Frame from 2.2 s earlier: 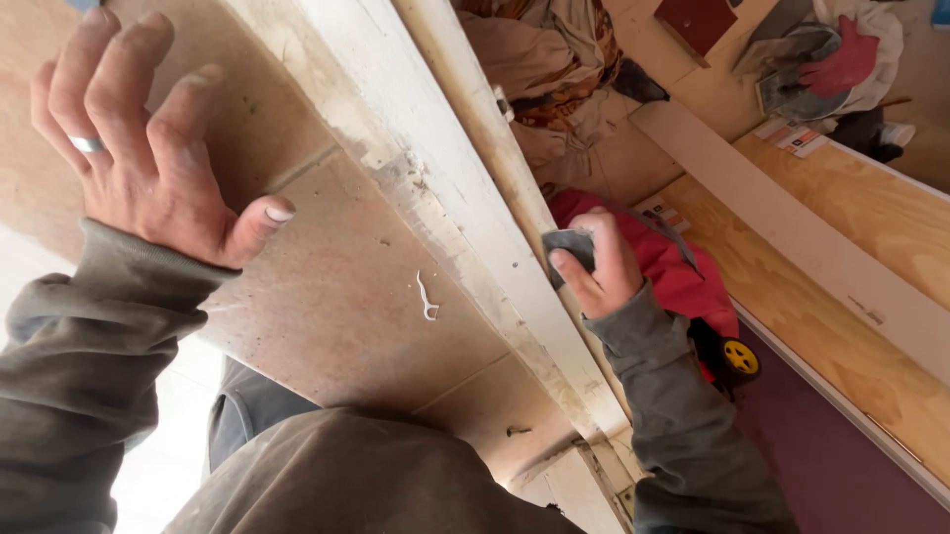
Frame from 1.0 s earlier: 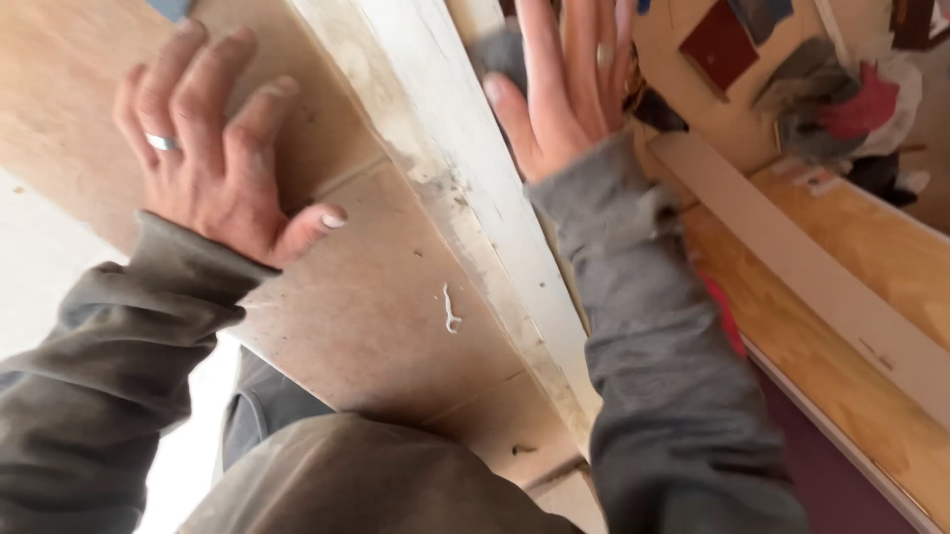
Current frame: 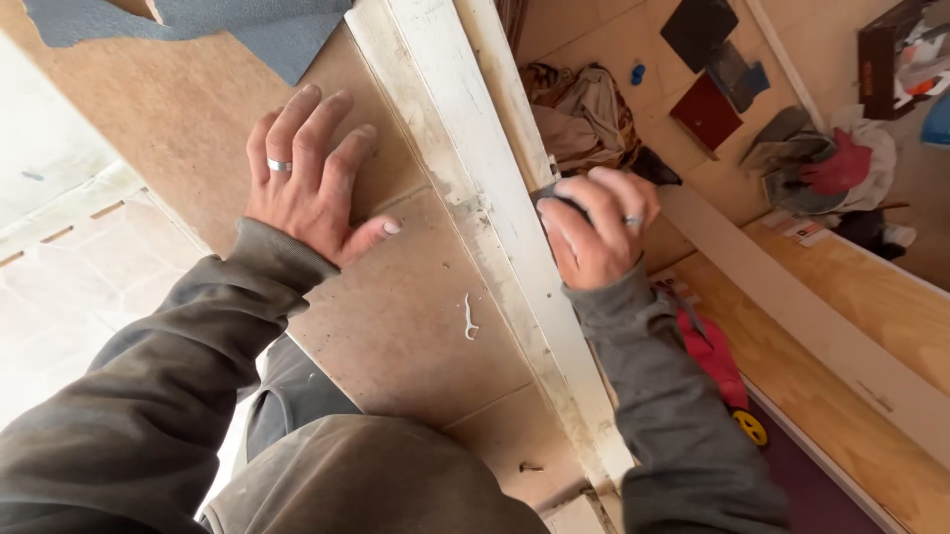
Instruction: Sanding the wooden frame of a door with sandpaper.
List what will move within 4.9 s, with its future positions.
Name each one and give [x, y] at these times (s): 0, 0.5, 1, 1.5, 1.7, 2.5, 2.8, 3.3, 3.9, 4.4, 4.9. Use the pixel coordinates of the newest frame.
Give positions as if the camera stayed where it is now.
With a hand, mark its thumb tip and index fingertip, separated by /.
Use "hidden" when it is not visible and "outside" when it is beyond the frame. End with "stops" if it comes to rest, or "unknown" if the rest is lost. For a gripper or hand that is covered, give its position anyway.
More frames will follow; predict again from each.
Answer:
small folded gray sandpaper piece: [555, 199] [510, 67] outside outside [552, 136] outside outside outside [551, 176] [572, 231] [547, 258]
left hand: [401, 221]/[361, 127] [398, 226]/[360, 130] [395, 229]/[358, 117] [387, 217]/[358, 106] [376, 206]/[350, 90] [368, 204]/[345, 97] [373, 218]/[354, 109] [364, 200]/[361, 86] [349, 205]/[346, 89] [352, 208]/[339, 78] [476, 290]/[551, 250]
right hand: [549, 217]/[552, 210] [489, 179]/[497, 90] [470, 110]/[478, 26] [478, 67]/outside [531, 231]/[530, 159] [489, 77]/[471, 5] outside [505, 45]/outside [536, 254]/[544, 176] [547, 308]/[552, 239] [573, 294]/[576, 240]

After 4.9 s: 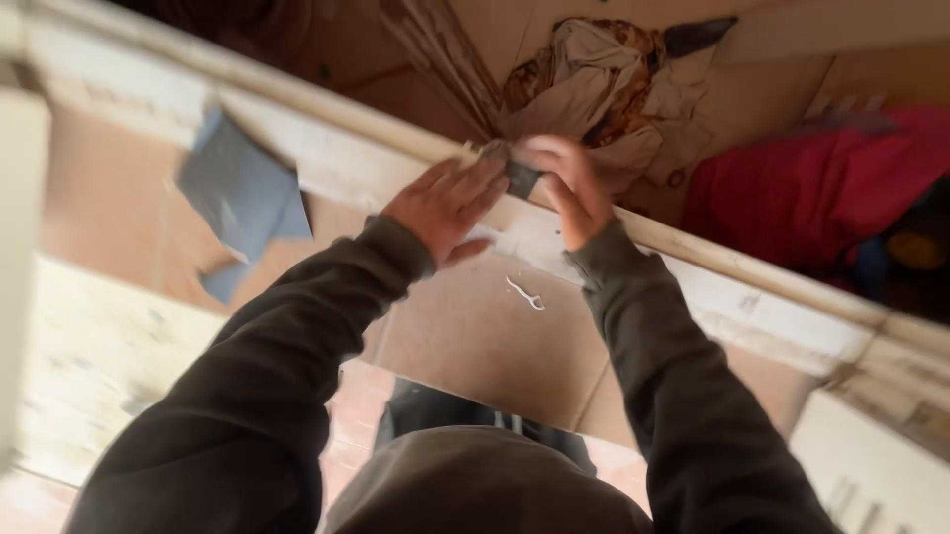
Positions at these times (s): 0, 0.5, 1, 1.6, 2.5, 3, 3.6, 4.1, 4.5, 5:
small folded gray sandpaper piece: [514, 172] [641, 180] [716, 213] [612, 173] [694, 218] [737, 239] [633, 198] [636, 211] [619, 200] [682, 224]
left hand: [488, 236]/[508, 165] [608, 241]/[640, 192] [642, 258]/[702, 218] [563, 216]/[627, 189] [630, 262]/[700, 240] [649, 275]/[716, 248] [585, 233]/[649, 227] [582, 249]/[649, 233] [579, 241]/[634, 222] [626, 268]/[696, 251]
right hand: [551, 177]/[536, 140] [700, 399]/[752, 395] [700, 382]/[751, 367] [707, 378]/[760, 361] [792, 300]/[844, 276] [791, 306]/[838, 280] [794, 294]/[841, 275] [803, 289]/[860, 263] [803, 289]/[854, 265] [808, 284]/[854, 255]

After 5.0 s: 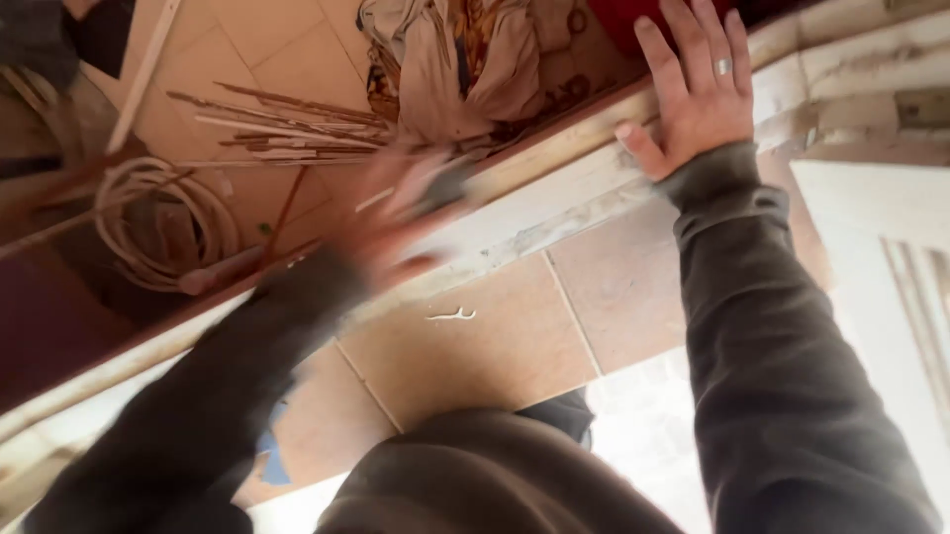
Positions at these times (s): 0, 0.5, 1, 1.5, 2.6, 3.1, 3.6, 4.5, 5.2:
small folded gray sandpaper piece: [444, 184] [516, 141] [548, 69] [528, 57] [475, 77] [377, 184] [342, 194] [448, 235] [325, 190]
left hand: [447, 263]/[470, 203] [524, 227]/[551, 155] [538, 171]/[575, 84] [507, 168]/[558, 82] [469, 160]/[477, 86] [429, 258]/[390, 197] [359, 220]/[345, 187] [393, 238]/[404, 210] [316, 198]/[318, 175]
right hand: [608, 124]/[639, 31] [606, 143]/[628, 33] [656, 250]/[662, 174] [608, 224]/[672, 163] [580, 233]/[642, 161] [543, 265]/[599, 203] [502, 257]/[537, 199] [459, 258]/[456, 235] [555, 146]/[568, 131]

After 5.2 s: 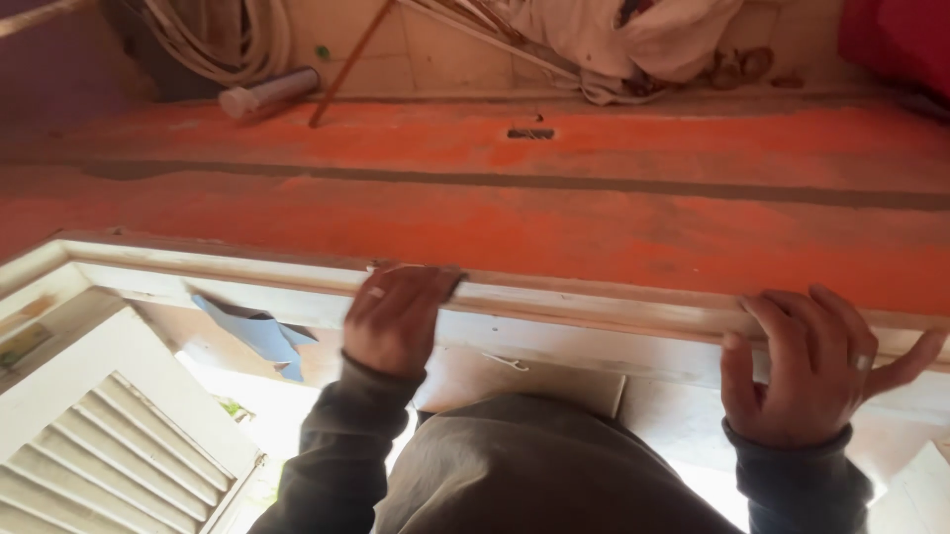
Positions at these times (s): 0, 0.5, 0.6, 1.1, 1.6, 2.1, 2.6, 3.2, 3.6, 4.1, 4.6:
small folded gray sandpaper piece: [453, 283] [540, 283] [509, 290] [622, 307] [590, 289] [655, 284] [622, 261] [653, 231] [674, 211] [858, 274] hidden
left hand: [437, 285]/[451, 265] [490, 294]/[518, 274] [495, 298]/[528, 280] [600, 317]/[616, 301] [577, 297]/[601, 278] [645, 298]/[666, 283] [636, 281]/[663, 263] [686, 272]/[716, 248] [680, 240]/[709, 216] [801, 267]/[835, 249] [848, 198]/[894, 181]
right hand: [736, 338]/[752, 311] [750, 338]/[769, 294] [757, 345]/[767, 302] [782, 363]/[785, 318] [775, 364]/[793, 336] [783, 383]/[825, 342] [790, 367]/[813, 331] [848, 449]/[922, 365] [848, 442]/outside [847, 458]/outside [748, 394]/[853, 377]

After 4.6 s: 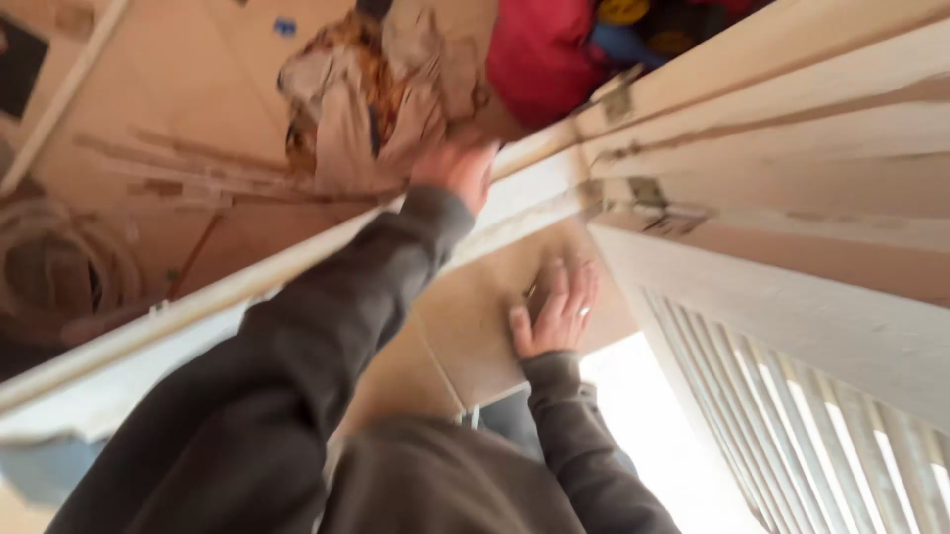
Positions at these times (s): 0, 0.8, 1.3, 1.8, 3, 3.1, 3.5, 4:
small folded gray sandpaper piece: hidden hidden hidden hidden [366, 248] [343, 253] [261, 261] [133, 336]
left hand: [487, 159]/[502, 145] [595, 137]/[601, 131] [530, 156]/[542, 143] [551, 157]/[554, 142] [359, 264]/[366, 254] [336, 274]/[347, 250] [249, 276]/[254, 259] [134, 350]/[138, 334]
right hand: [515, 305]/[563, 263] [520, 305]/[572, 262] [515, 309]/[566, 263] [509, 306]/[559, 262] [512, 215]/[513, 190] [496, 215]/[498, 196] [480, 220]/[486, 203] [320, 279]/[329, 258]

